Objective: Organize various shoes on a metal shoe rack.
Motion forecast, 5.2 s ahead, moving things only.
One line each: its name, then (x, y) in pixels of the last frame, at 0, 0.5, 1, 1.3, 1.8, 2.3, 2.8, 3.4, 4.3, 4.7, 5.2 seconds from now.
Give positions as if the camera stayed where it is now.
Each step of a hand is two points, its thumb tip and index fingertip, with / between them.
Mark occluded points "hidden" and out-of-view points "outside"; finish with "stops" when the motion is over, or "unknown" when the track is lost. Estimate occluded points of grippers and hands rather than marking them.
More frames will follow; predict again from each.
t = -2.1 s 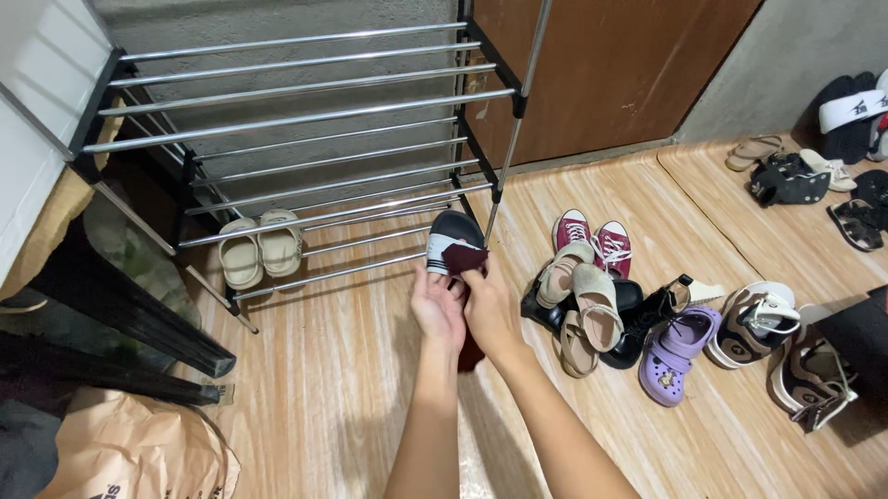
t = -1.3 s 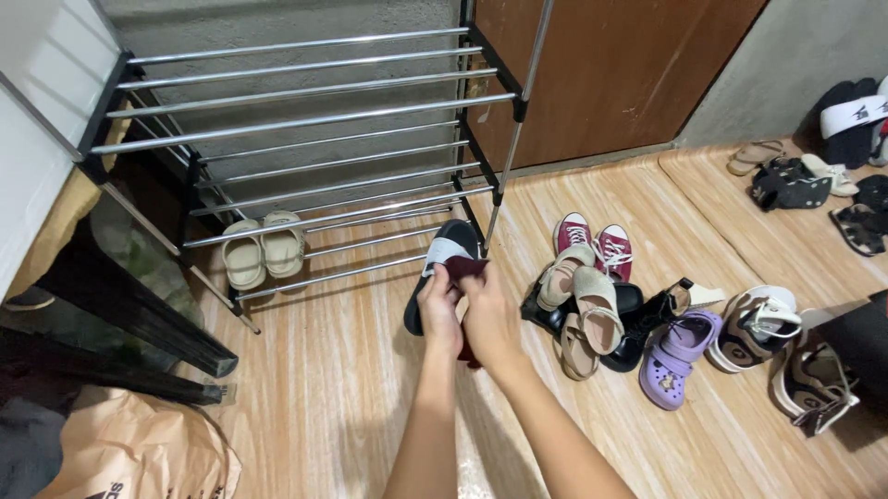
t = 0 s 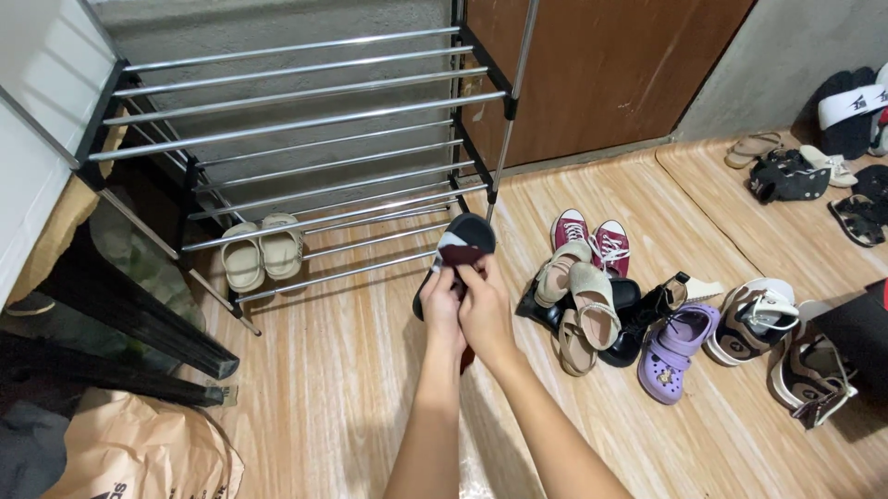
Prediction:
black slide with white strap: (455, 254) (446, 250) (438, 261) (441, 263) (443, 259) (445, 265) (455, 276) (461, 280) (475, 283) (467, 259) (470, 255)
maroon cloth: (462, 259) (475, 273) (472, 280) (466, 262) (467, 269) (476, 266) (495, 281) (508, 331) (490, 313) (477, 279) (473, 260)
left hand: (446, 265)/(457, 253) (433, 259)/(438, 245) (443, 260)/(449, 253) (451, 264)/(457, 257) (438, 260)/(445, 247) (464, 269)/(467, 263) (482, 287)/(485, 284) (488, 293)/(483, 283) (480, 278)/(495, 268) (405, 266)/(464, 248) (413, 260)/(465, 245)
right hand: (471, 285)/(457, 262) (489, 294)/(477, 268) (488, 290)/(477, 268) (476, 283)/(465, 264) (479, 290)/(469, 270) (487, 283)/(478, 265) (506, 294)/(498, 275) (537, 307)/(524, 293) (516, 299)/(510, 268) (481, 309)/(469, 285) (490, 282)/(477, 257)

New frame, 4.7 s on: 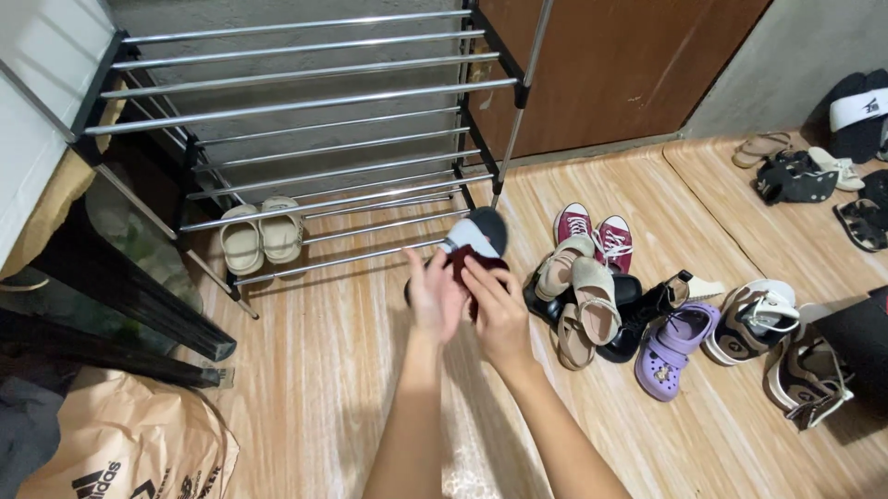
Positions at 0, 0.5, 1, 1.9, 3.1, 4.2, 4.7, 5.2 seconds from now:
black slide with white strap: (465, 245) (468, 241) (453, 241) (465, 274) (456, 272) (482, 241) (502, 250) (491, 273)
maroon cloth: (475, 266) (472, 247) (495, 293) (509, 261) (497, 268) (504, 288) (503, 299) (528, 317)
left hand: (402, 251)/(462, 234) (409, 245)/(463, 231) (436, 245)/(443, 227) (476, 256)/(467, 248) (449, 261)/(454, 251) (494, 269)/(483, 254) (480, 257)/(483, 262) (472, 279)/(459, 252)
right hand: (478, 297)/(466, 272) (488, 269)/(475, 243) (522, 289)/(521, 270) (494, 292)/(503, 264) (497, 279)/(503, 264) (504, 284)/(504, 270) (519, 292)/(521, 273) (530, 305)/(543, 293)

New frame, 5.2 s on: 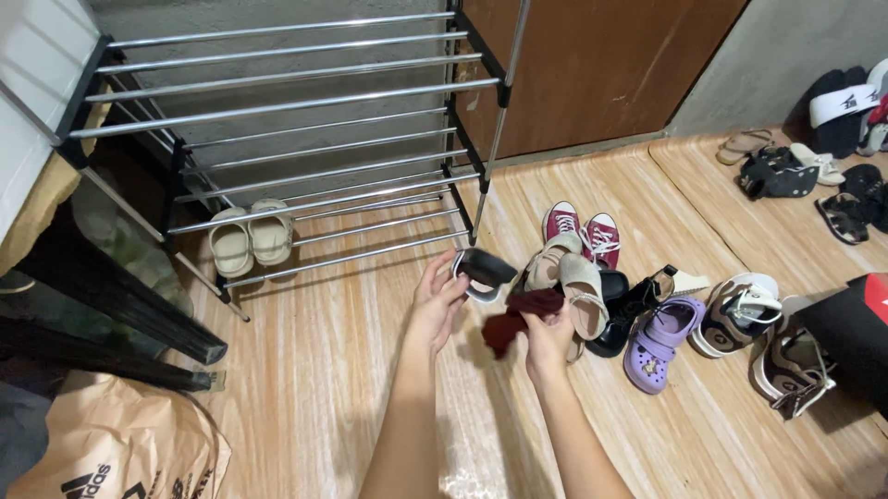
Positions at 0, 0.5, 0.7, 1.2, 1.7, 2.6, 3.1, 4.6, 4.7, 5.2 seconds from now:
black slide with white strap: (483, 273) (478, 260) (483, 264) (477, 267) (453, 278) (464, 289) (460, 253) (449, 279) (444, 279) (376, 286)
maroon cloth: (520, 316) (487, 275) (483, 289) (523, 292) (491, 263) (470, 257) (460, 302) (487, 345) (488, 330) (426, 291)
left hand: (464, 279)/(451, 252) (458, 264)/(459, 243) (457, 264)/(456, 244) (454, 264)/(450, 248) (442, 270)/(443, 251) (462, 273)/(456, 265) (428, 255)/(424, 253) (455, 296)/(453, 284) (451, 299)/(455, 302) (407, 295)/(408, 297)
right hand: (522, 304)/(535, 292) (485, 268)/(480, 261) (472, 278)/(470, 272) (546, 264)/(541, 271) (490, 284)/(490, 264) (472, 292)/(459, 261) (470, 285)/(475, 278) (493, 297)/(492, 290) (497, 281)/(498, 276) (450, 292)/(439, 284)

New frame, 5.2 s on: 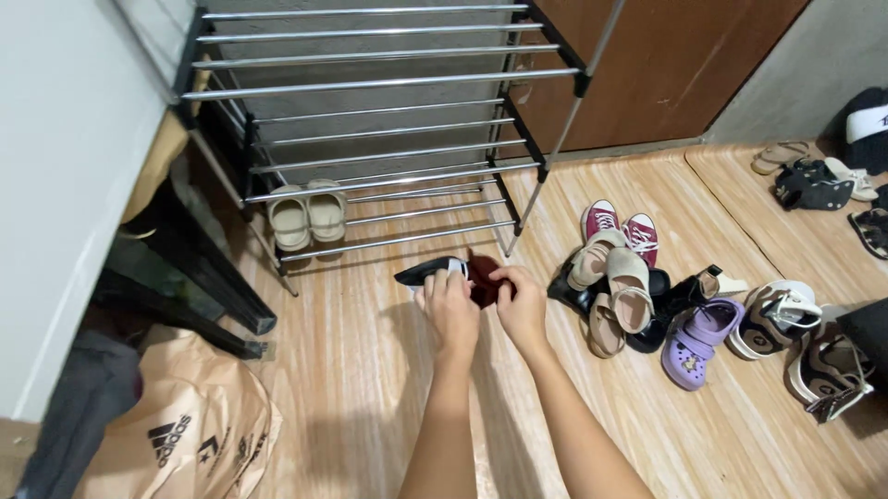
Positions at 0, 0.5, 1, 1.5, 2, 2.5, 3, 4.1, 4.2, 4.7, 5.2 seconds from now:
black slide with white strap: (438, 272) (412, 259) (390, 238) (386, 214) (392, 194) stops
maroon cloth: (483, 280) (425, 348) (423, 331) (430, 285) (414, 274) (398, 257) (405, 272) (576, 317) (585, 319) (588, 325) (581, 326)
beige strapped shoe: (629, 290) (629, 290) (629, 290) (629, 290) (629, 290) (629, 290) (629, 290) (629, 290) (629, 290) (600, 275) (591, 282)
black slip-on sandal: (656, 283) (656, 283) (656, 283) (656, 283) (656, 283) (656, 283) (656, 283) (656, 283) (656, 283) (656, 283) (627, 264)
left hand: (465, 283)/(466, 285) (422, 251)/(392, 231) (400, 243)/(369, 219) (399, 220)/(386, 203) (369, 221)/(370, 216) (356, 227)/(363, 223) (350, 234)/(358, 229) (567, 236)/(573, 237) (593, 248)/(596, 252) (586, 269)/(583, 256) (581, 260)/(581, 257)
right hand: (507, 282)/(496, 274) (411, 301)/(419, 292) (401, 279)/(398, 255) (413, 252)/(400, 221) (388, 222)/(408, 206) (388, 225)/(398, 202) (389, 236)/(407, 224) (587, 286)/(589, 279) (597, 281)/(601, 275) (609, 290)/(609, 284) (596, 285)/(605, 287)

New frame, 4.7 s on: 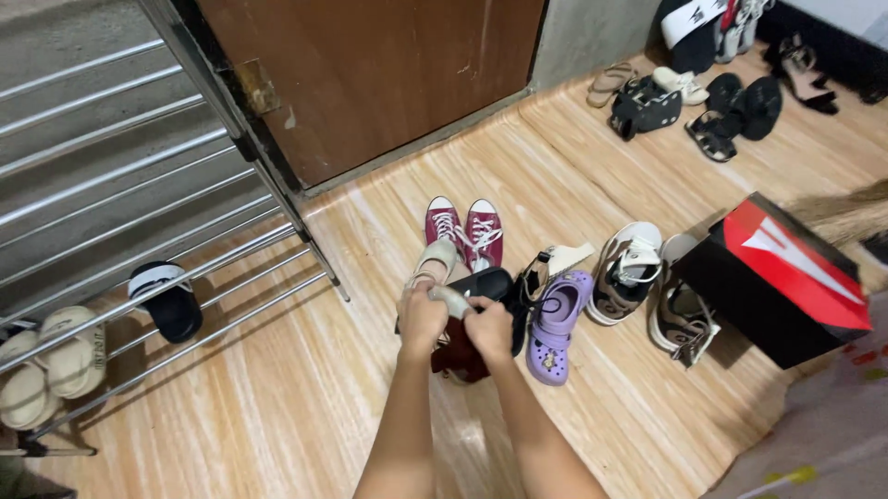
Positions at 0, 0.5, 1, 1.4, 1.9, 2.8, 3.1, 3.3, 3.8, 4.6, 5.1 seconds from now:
maroon cloth: (459, 356) (458, 353) (450, 355) (457, 354) (451, 359) (448, 370) (453, 370) (456, 369) (444, 368) (590, 127) hidden
beige strapped shoe: (434, 265) (434, 265) (434, 265) (434, 265) (434, 265) (456, 279) (481, 276) (491, 290) (440, 272) hidden hidden
beige strapped shoe: (451, 301) (443, 313) (434, 327) (413, 337) (426, 338) stops
black slip-on sandal: (483, 286) (473, 283) (466, 299) (464, 305) (461, 304) (514, 334) stops
left hand: (434, 300)/(432, 282) (427, 290)/(430, 284) (421, 311)/(424, 302) (395, 304)/(394, 294) (413, 300)/(413, 287) (410, 307)/(406, 291) (417, 304)/(414, 287) (416, 304)/(413, 286) (432, 302)/(433, 282) (558, 83)/(539, 71) unknown
right hand: (469, 310)/(471, 299) (460, 303)/(472, 300) (454, 318)/(463, 314) (463, 305)/(477, 311) (475, 310)/(495, 288) (455, 310)/(468, 298) (475, 307)/(486, 295) (481, 315)/(492, 308) (448, 297)/(455, 296) outside/(628, 9) unknown

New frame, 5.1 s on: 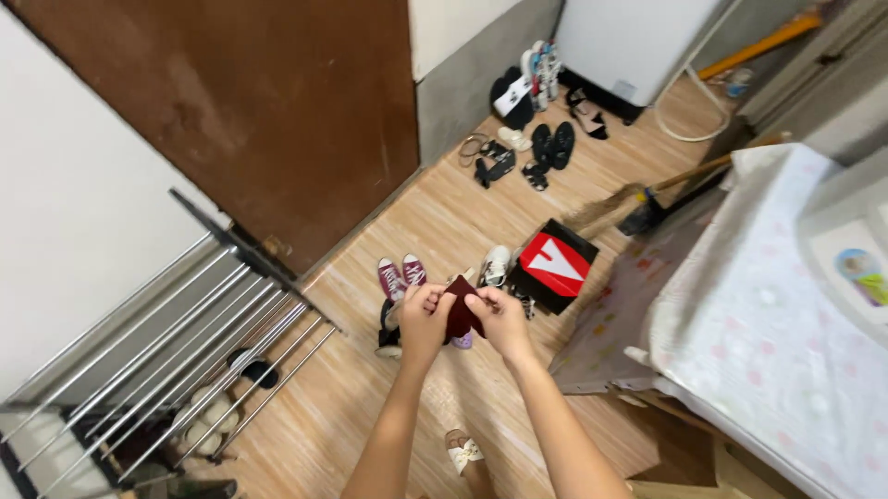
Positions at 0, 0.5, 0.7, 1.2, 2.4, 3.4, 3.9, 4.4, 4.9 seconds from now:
maroon cloth: (461, 309) (534, 237) (563, 197) (574, 110) outside outside outside (538, 16) (515, 102)
left hand: (449, 294)/(445, 289) (511, 220)/(514, 217) (529, 184)/(531, 179) (557, 91)/(558, 87) outside outside outside (531, 52)/(529, 57) (516, 107)/(508, 114)
right hand: (468, 298)/(466, 304) (544, 220)/(552, 228) (564, 186)/(571, 197) (582, 96)/(586, 104) outside outside outside (529, 7)/(536, 10) (508, 95)/(511, 92)

